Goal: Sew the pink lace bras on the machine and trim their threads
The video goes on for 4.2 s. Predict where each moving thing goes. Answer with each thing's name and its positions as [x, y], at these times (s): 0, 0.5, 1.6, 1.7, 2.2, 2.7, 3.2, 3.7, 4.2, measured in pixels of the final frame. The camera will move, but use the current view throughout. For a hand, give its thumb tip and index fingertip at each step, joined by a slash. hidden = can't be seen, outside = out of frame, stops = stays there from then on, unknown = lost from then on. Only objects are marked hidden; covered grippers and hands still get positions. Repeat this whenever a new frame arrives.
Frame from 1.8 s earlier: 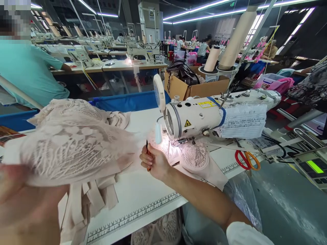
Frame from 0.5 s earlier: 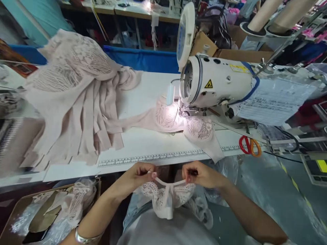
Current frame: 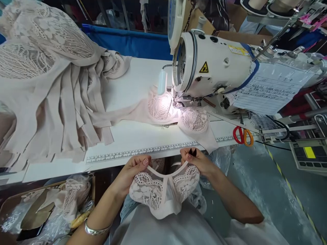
pink lace bra: [165, 191] [166, 190] [174, 171] [175, 173] [167, 177] [164, 170] [173, 178] [177, 173] [179, 172]
black thread snips: [193, 152] [196, 154] [192, 186] [192, 192] [204, 175] [201, 165] [191, 181] [198, 174] [200, 167]
left hand: [150, 160]/[138, 170] [153, 159]/[139, 169] [177, 187]/[177, 182] [171, 183]/[174, 184] [146, 173]/[144, 172] [144, 166]/[142, 168] [178, 186]/[179, 182] [176, 171]/[172, 181] [176, 172]/[171, 183]
right hand: [187, 155]/[191, 162] [189, 156]/[195, 163] [178, 186]/[179, 193] [180, 184]/[178, 189] [191, 180]/[194, 182] [188, 162]/[187, 161] [181, 180]/[183, 183] [185, 178]/[186, 174] [186, 166]/[192, 165]

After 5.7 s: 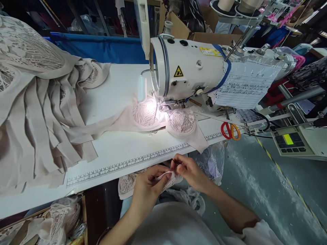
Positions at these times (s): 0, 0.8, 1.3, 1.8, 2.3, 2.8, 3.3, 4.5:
pink lace bra: [168, 179] [163, 184] [157, 181] [160, 190] [163, 220] [163, 233] [155, 238] [151, 217]
black thread snips: hidden [212, 161] [169, 184] [176, 188] [188, 185] [187, 178] [179, 176] [186, 203]
left hand: [172, 172]/[172, 174] [138, 183]/[139, 178] [152, 183]/[152, 174] [160, 185]/[162, 182] [152, 199]/[136, 211] [149, 198]/[133, 202] [139, 201]/[126, 210] [97, 214]/[136, 200]
right hand: [174, 165]/[172, 170] [201, 158]/[199, 163] [167, 176]/[159, 179] [168, 176]/[164, 185] [177, 194]/[184, 195] [178, 197]/[190, 186] [172, 194]/[183, 185] [167, 224]/[180, 218]

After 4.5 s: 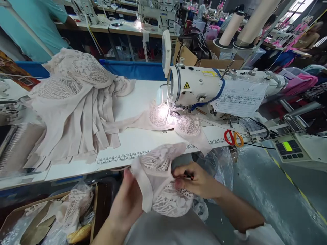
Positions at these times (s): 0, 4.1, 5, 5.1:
pink lace bra: [161, 180] [149, 177] [161, 145] [161, 145]
black thread snips: [187, 176] [173, 181] [188, 120] [188, 120]
right hand: [172, 183]/[182, 189] [168, 179]/[164, 176] [185, 119]/[184, 119] [186, 119]/[184, 120]

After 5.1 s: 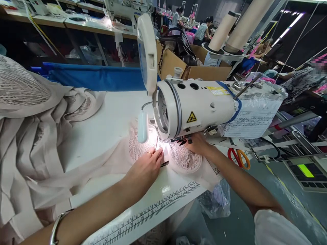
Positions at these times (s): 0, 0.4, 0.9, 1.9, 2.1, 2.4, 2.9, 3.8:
pink lace bra: [166, 151] [164, 154] [163, 152] [163, 152] [162, 153] [161, 153] [155, 150] [153, 150]
black thread snips: [184, 141] [180, 152] [179, 151] [178, 148] [177, 155] [176, 155] [174, 158] [177, 159]
left hand: [155, 168]/[167, 160] [152, 161]/[164, 151] [150, 154]/[162, 150] [163, 164]/[163, 149] [159, 165]/[164, 150] [157, 161]/[163, 149] [147, 150]/[159, 146] [161, 156]/[167, 155]
right hand: [181, 140]/[179, 140] [181, 148]/[169, 147] unknown

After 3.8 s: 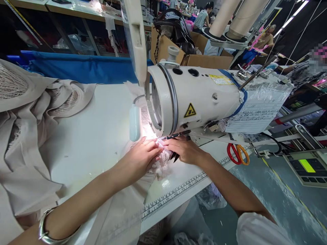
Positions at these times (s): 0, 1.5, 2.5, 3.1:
pink lace bra: [149, 146] [145, 141] [140, 134] [130, 123]
left hand: [157, 154]/[165, 152] [154, 151]/[157, 147] [154, 153]/[161, 148] [146, 143]/[156, 142]

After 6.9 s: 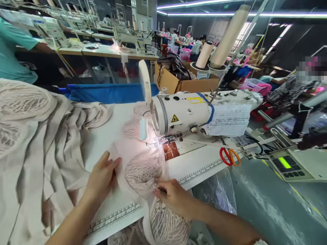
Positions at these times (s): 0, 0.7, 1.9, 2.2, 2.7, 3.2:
pink lace bra: [151, 194] [170, 171] [173, 174] [172, 175] stops
black thread snips: [162, 190] [173, 151] [167, 155] [163, 157] stops
left hand: [121, 153]/[119, 151] [167, 173]/[172, 160] [166, 164]/[164, 153] [165, 164]/[165, 153] [164, 163]/[162, 148] [163, 161]/[161, 147]
right hand: [155, 194]/[164, 199] [175, 150]/[170, 150] [168, 154]/[165, 152] [165, 152]/[160, 148] stops

